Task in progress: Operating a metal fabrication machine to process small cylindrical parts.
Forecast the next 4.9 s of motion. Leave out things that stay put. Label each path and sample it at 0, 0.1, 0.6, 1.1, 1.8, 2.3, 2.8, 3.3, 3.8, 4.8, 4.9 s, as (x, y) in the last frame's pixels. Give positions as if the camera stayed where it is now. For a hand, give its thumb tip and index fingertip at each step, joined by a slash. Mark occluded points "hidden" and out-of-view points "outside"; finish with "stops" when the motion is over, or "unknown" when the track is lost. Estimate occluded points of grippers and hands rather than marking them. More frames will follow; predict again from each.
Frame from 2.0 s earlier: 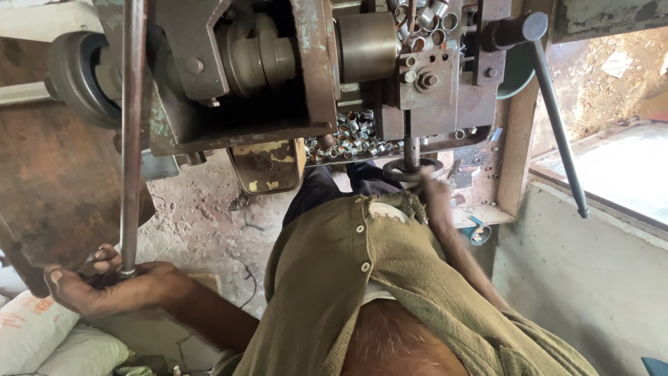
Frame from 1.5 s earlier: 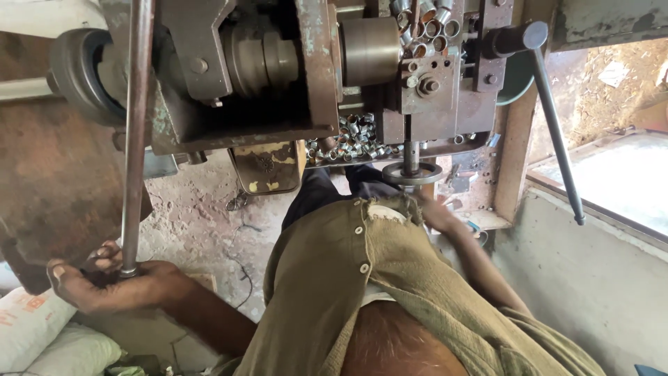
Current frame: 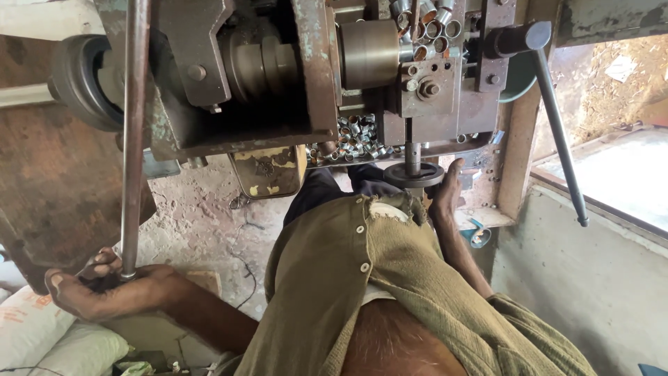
long steel lever: (133, 139) (133, 138) (136, 138) (136, 138) (134, 135) (134, 138) (134, 137) (134, 138) (149, 142) (135, 137) (134, 137)
left hand: (86, 287)/(64, 269) (89, 280)/(64, 270) (94, 279)/(67, 272) (98, 263)/(71, 270) (88, 270)/(61, 268) (83, 284)/(68, 266) (93, 279)/(64, 268) (81, 286)/(66, 261) (115, 265)/(90, 271) (90, 275)/(65, 264) (80, 283)/(66, 260)
right hand: (463, 163)/(429, 177) (463, 163)/(429, 178) (407, 179)/(405, 181) (401, 204)/(400, 185) (415, 179)/(414, 173) (460, 164)/(427, 173) (462, 162)/(427, 173) (405, 181)/(399, 175) (401, 178)/(395, 170) (461, 164)/(429, 174) (463, 164)/(431, 178)

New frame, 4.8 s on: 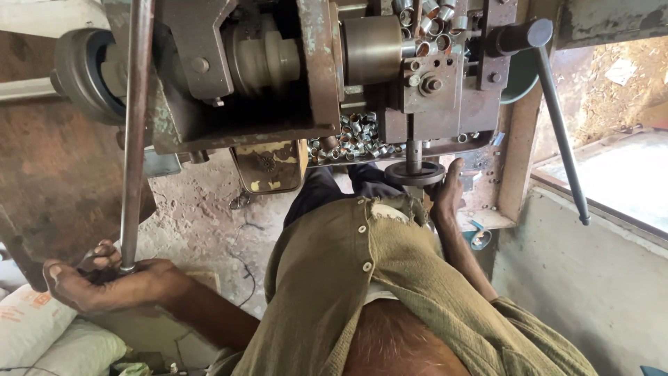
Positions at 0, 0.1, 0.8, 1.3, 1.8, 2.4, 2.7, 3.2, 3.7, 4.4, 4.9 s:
left hand: (88, 273)/(63, 262) (78, 281)/(65, 258) (86, 279)/(63, 262) (97, 257)/(67, 264) (59, 278)/(55, 253) (54, 271)/(57, 253) (60, 276)/(58, 253) (67, 282)/(63, 256) (98, 266)/(69, 263) (56, 272)/(55, 251) (72, 275)/(61, 253)
right hand: (462, 163)/(430, 174) (464, 163)/(432, 178) (418, 179)/(408, 183) (401, 193)/(395, 188) (402, 193)/(397, 182) (453, 166)/(426, 182) (462, 161)/(428, 174) (433, 171)/(411, 185) (409, 196)/(403, 186) (419, 183)/(416, 176) (461, 163)/(426, 173)

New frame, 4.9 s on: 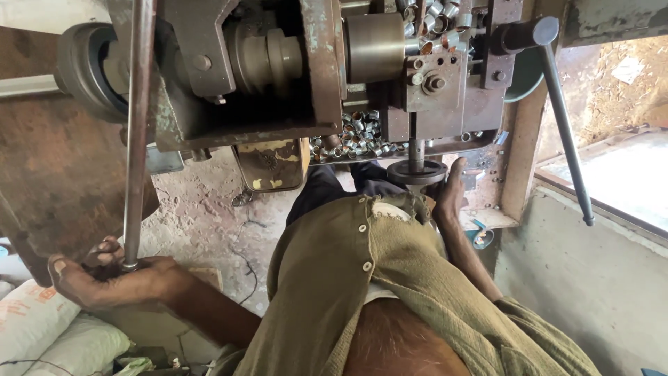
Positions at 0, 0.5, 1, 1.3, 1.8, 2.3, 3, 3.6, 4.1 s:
left hand: (78, 273)/(67, 251) (75, 277)/(65, 251) (77, 273)/(67, 251) (103, 256)/(76, 262) (87, 280)/(72, 256) (96, 274)/(72, 260) (94, 271)/(73, 255) (86, 271)/(70, 254) (95, 265)/(68, 256)
right hand: (466, 163)/(430, 172) (468, 159)/(433, 172) (402, 175)/(402, 178) (412, 184)/(405, 182) (411, 186)/(403, 183) (446, 173)/(427, 176) (469, 160)/(430, 167) (430, 187)/(424, 190) (426, 180)/(416, 166)

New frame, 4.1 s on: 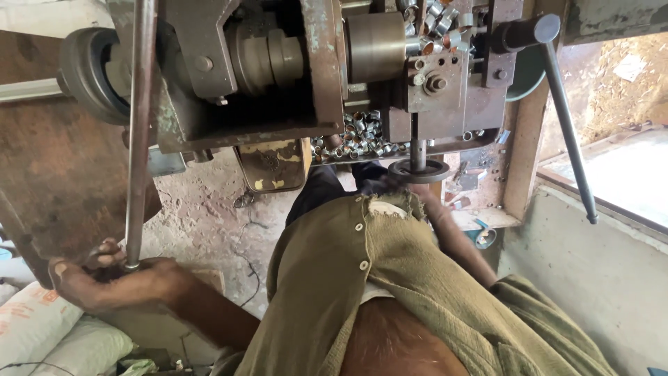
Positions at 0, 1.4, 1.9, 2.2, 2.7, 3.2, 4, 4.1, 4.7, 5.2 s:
long steel lever: (139, 133) (140, 137) (140, 136) (154, 139) (142, 135) (140, 137) (143, 137) (143, 138) (154, 139) (144, 137)
left hand: (96, 269)/(70, 260) (90, 280)/(72, 261) (96, 263)/(76, 261) (118, 262)/(96, 266) (89, 278)/(73, 256) (94, 275)/(74, 262) (103, 274)/(77, 262) (80, 281)/(74, 256) (115, 265)/(97, 261) (102, 273)/(79, 260)
right hand: (426, 180)/(417, 166) (469, 160)/(429, 168) (434, 179)/(427, 186) (411, 172)/(400, 171) (429, 184)/(421, 179) (464, 164)/(434, 170) (470, 167)/(431, 174) (413, 178)/(402, 183) (410, 181)/(400, 171) (432, 182)/(425, 175)

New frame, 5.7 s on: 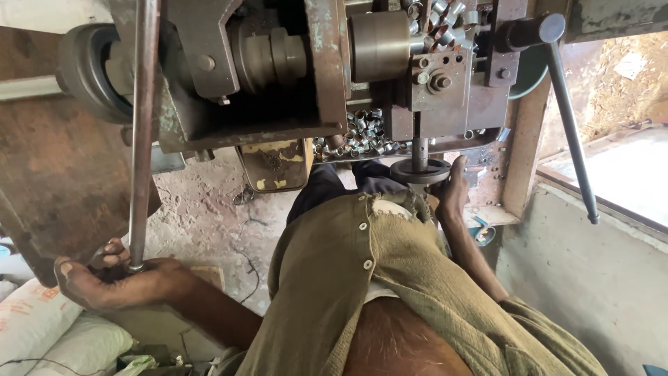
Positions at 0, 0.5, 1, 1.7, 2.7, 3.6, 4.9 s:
left hand: (81, 277)/(74, 255) (86, 282)/(74, 257) (89, 281)/(75, 256) (113, 262)/(87, 265) (91, 281)/(75, 257) (77, 281)/(72, 255) (74, 279)/(72, 257)
right hand: (463, 162)/(435, 173) (471, 159)/(434, 171) (391, 183)/(393, 177) (409, 176)/(396, 171) (472, 161)/(437, 176) (419, 174)/(409, 174) (456, 169)/(431, 178)

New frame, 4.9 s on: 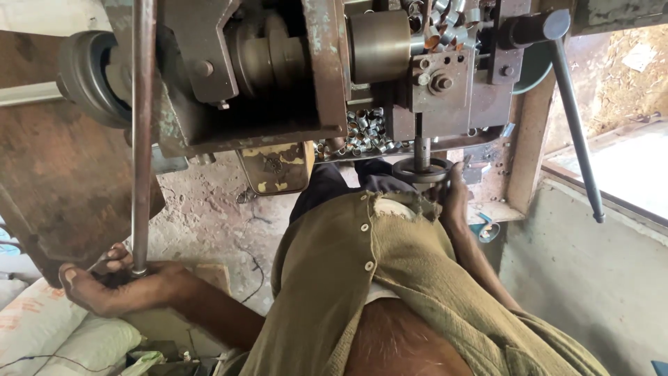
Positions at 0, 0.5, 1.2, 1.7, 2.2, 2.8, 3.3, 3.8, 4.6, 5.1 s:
left hand: (75, 283)/(73, 260) (98, 277)/(79, 265) (85, 275)/(73, 259) (121, 269)/(99, 269) (82, 284)/(74, 261) (83, 286)/(76, 261) (78, 281)/(75, 257) (106, 259)/(76, 269) (79, 283)/(76, 260) (79, 282)/(76, 260)
right hand: (457, 167)/(432, 175) (472, 157)/(436, 170) (421, 174)/(414, 175) (411, 175)/(398, 171) (420, 168)/(418, 167) (473, 156)/(437, 168) (443, 169)/(422, 185) (418, 193)/(414, 184) (427, 170)/(421, 166) (474, 158)/(439, 167)

